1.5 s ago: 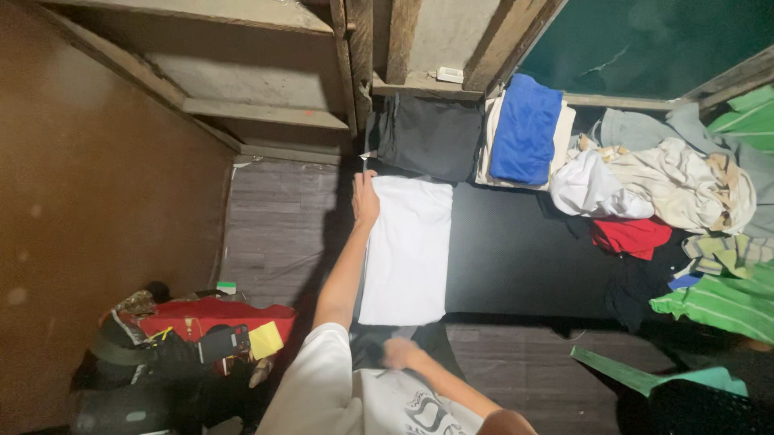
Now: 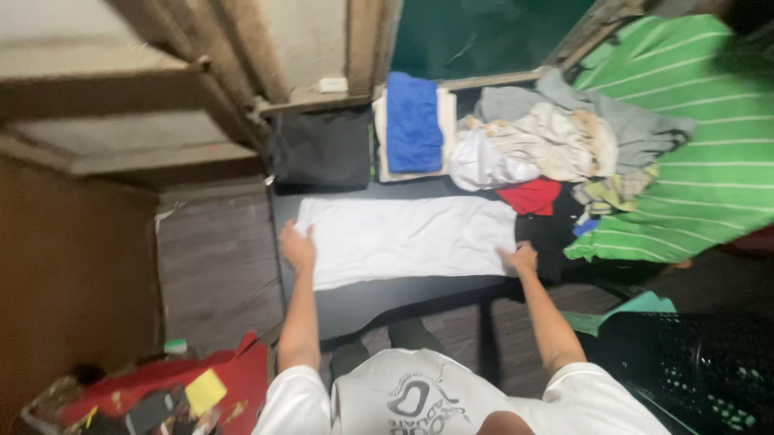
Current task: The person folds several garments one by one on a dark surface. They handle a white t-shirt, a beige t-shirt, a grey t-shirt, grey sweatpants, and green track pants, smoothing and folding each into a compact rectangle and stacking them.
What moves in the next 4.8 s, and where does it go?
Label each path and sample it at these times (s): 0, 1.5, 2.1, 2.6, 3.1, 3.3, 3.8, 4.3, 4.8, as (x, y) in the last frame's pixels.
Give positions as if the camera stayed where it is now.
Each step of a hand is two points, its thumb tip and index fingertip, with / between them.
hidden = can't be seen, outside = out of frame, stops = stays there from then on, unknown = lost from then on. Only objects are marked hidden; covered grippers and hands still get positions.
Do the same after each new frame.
white t-shirt: (408, 240) (402, 251) (403, 255) (400, 251) (341, 253) (343, 250) (342, 262) (340, 259) (313, 250)
left hand: (312, 223)/(291, 218) (357, 243)/(331, 216) (346, 265)/(314, 224) (306, 253)/(290, 238) (273, 250)/(307, 249) (310, 271)/(296, 259) (301, 297)/(285, 278) (351, 291)/(343, 263) (283, 281)/(308, 270)
right hand: (492, 246)/(517, 241) (435, 225)/(448, 200) (497, 265)/(497, 273) (499, 237)/(507, 239) (301, 309)/(303, 300) (366, 267)/(376, 257) (389, 281)/(400, 275) (387, 276)/(394, 268) (310, 285)/(307, 268)

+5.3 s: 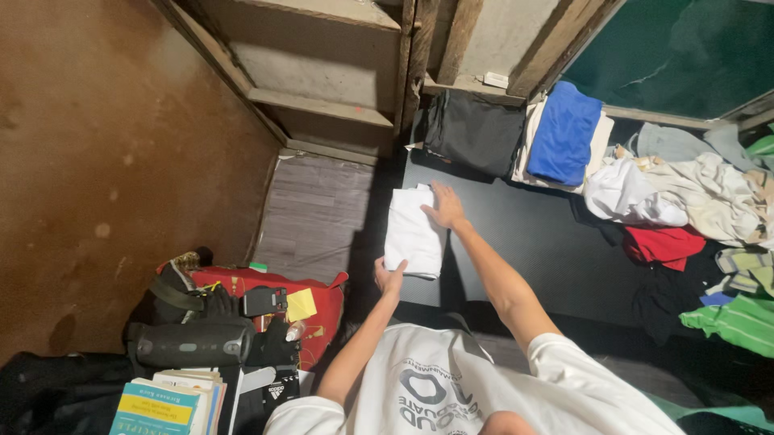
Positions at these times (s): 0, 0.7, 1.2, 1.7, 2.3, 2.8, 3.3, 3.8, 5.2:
white t-shirt: (415, 231) (440, 236) (438, 237) (434, 239) (439, 241) (436, 240) (440, 240) (479, 170) (482, 123)
left hand: (406, 260)/(384, 254) (414, 241)/(398, 237) (404, 230)/(397, 231) (409, 214)/(392, 208) (413, 212)/(396, 208) (399, 259)/(392, 255) (416, 242)/(395, 238) (438, 155)/(437, 149) (477, 124)/(464, 88)
right hand: (420, 206)/(432, 176) (466, 238)/(485, 233) (490, 224)/(485, 233) (481, 224)/(483, 236) (495, 221)/(496, 239) (499, 218)/(486, 227) (457, 250)/(465, 252) (508, 195)/(514, 186) (645, 165)/(659, 154)

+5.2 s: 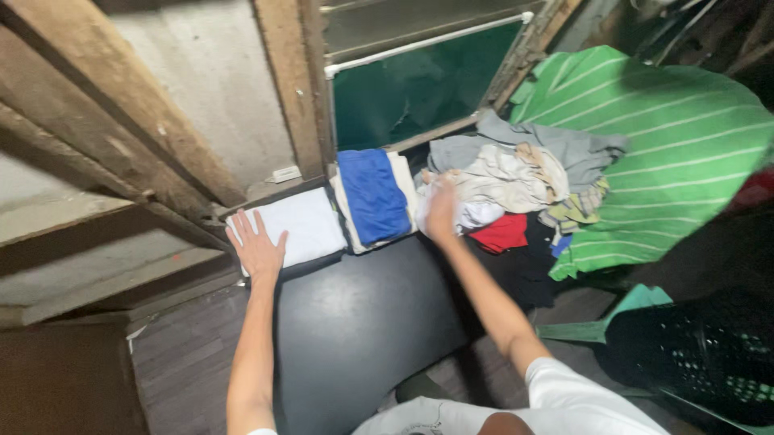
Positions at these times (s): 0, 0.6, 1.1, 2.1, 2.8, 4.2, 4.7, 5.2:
beige t-shirt with brown collar: (508, 179) (543, 177) (487, 279) (393, 328) (366, 299) (401, 408) (389, 372) (378, 335)
left hand: (289, 231)/(256, 210) (355, 232)/(338, 218) (423, 237)/(437, 224) (368, 207)/(359, 192) (275, 240)/(271, 229) outside (270, 313)/(272, 312) (281, 343)/(255, 340)
right hand: (434, 189)/(438, 175) (587, 172)/(599, 164) (591, 219)/(621, 210) (385, 282)/(423, 186) (453, 205)/(452, 202) (650, 385)/(634, 367) (479, 269)/(469, 265) (471, 278)/(481, 266)

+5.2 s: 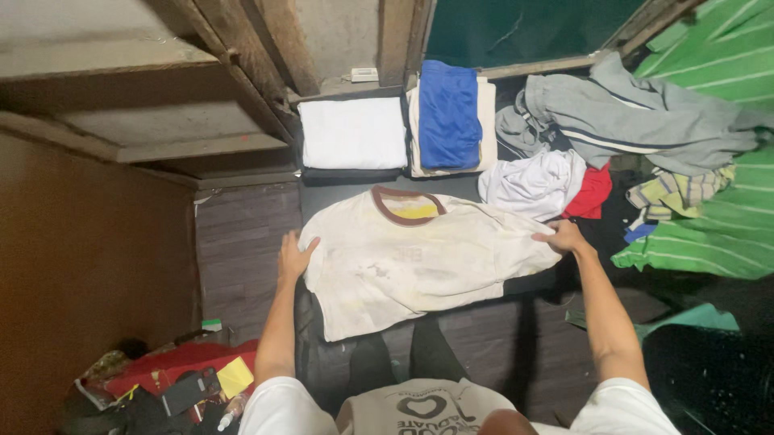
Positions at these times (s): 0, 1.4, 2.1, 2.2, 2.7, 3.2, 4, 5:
beige t-shirt with brown collar: (411, 260) (413, 254) (399, 255) (398, 258) (396, 260) (385, 259) (400, 252) (398, 255)
left hand: (320, 238)/(296, 229) (491, 197)/(489, 198) (497, 193)/(491, 192) (478, 193)/(471, 195) (293, 260)/(319, 284) (310, 258)/(311, 254) (338, 294)/(344, 278) (350, 295)/(347, 286)
right hand: (523, 235)/(536, 228) (559, 218)/(558, 219) (487, 277)/(499, 264) (486, 281)/(502, 263) (390, 247)/(396, 235) (327, 213)/(332, 217) (323, 219)/(329, 210) (422, 239)/(425, 238)

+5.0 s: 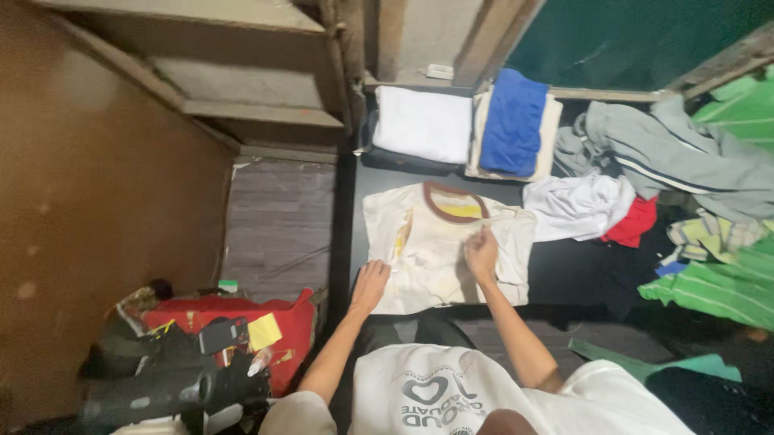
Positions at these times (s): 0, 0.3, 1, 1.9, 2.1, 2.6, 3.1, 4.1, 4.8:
beige t-shirt with brown collar: (444, 248) (453, 246) (445, 251) (401, 248) (401, 252) (453, 262) (455, 226) (453, 230) (461, 231)
left hand: (391, 278)/(389, 269) (450, 253)/(445, 247) (535, 223)/(525, 213) (378, 200)/(362, 192) (393, 204)/(389, 185) (406, 219)/(393, 193) (400, 264)/(393, 246) (374, 271)/(377, 262) (372, 258)/(367, 255)
right hand: (471, 236)/(474, 235) (524, 291)/(541, 287) (503, 299)/(513, 291) (415, 324)/(431, 293) (409, 319)/(422, 304) (514, 311)/(523, 296) (543, 246)/(571, 239) (546, 243)/(559, 235) (567, 224)/(563, 218)

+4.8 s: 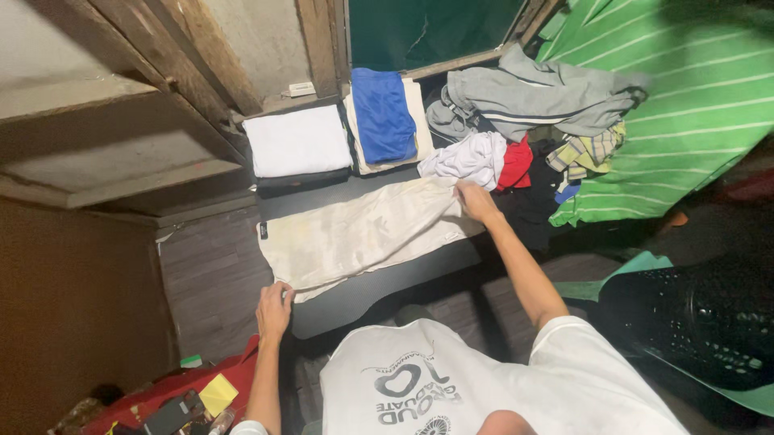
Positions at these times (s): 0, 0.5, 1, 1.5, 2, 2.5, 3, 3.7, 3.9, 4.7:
beige t-shirt with brown collar: (369, 236) (372, 241) (373, 237) (342, 250) (310, 260) (317, 261) (315, 262) (316, 263) (313, 262) (366, 249)
left hand: (293, 292)/(288, 291) (303, 309)/(300, 306) (326, 281)/(296, 253) (286, 246)/(309, 241) (272, 274)/(282, 267) (247, 245)/(248, 255) (283, 290)/(279, 303) (273, 292)/(258, 289) (308, 257)/(285, 241) (378, 267)/(382, 237)
right hand: (461, 196)/(456, 191) (471, 240)/(470, 238) (473, 225)/(484, 224) (384, 215)/(382, 202) (336, 266)/(337, 262) (361, 266)/(373, 262) (364, 278)/(375, 269) (362, 280)/(375, 285) (359, 252)/(370, 244) (416, 270)/(426, 269)

